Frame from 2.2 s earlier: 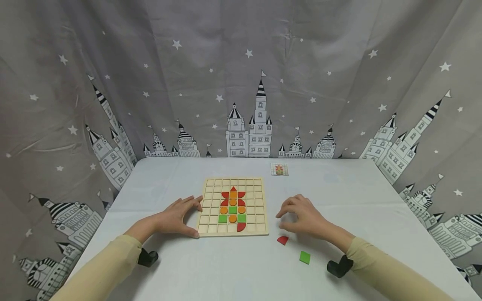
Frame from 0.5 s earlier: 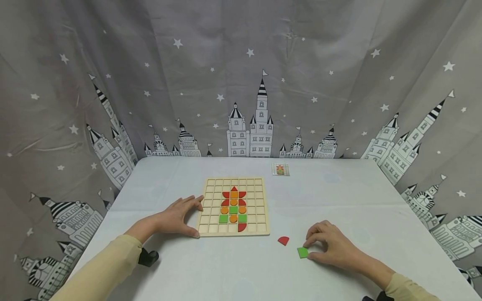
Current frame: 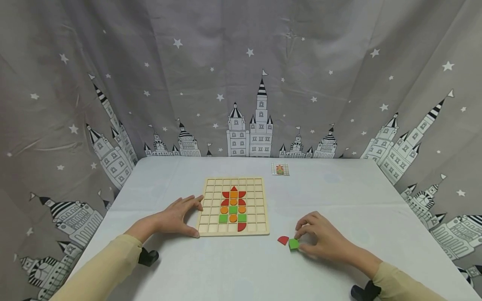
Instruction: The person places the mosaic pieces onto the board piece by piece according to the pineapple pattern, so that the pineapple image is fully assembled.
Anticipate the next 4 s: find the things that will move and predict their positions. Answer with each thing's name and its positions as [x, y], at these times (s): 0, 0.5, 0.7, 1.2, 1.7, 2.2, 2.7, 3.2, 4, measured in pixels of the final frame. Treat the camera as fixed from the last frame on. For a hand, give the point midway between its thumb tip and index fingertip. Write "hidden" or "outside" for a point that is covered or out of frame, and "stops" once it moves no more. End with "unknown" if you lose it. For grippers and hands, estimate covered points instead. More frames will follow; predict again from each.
green square mosaic piece: [294, 244] [251, 226] [241, 224] [233, 226] stops
right hand: [288, 243] [247, 225] [236, 223] [228, 225] [228, 225] [233, 223] [266, 222] [275, 240] [276, 235]

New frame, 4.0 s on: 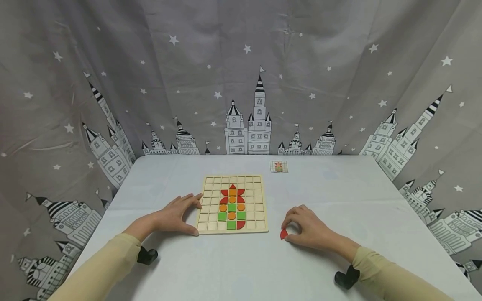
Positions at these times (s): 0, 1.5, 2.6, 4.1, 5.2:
red quarter-circle mosaic piece: [284, 234] [282, 231] [282, 230] [240, 222] [222, 226]
right hand: [275, 233] [273, 231] [275, 231] [233, 223] [217, 227]

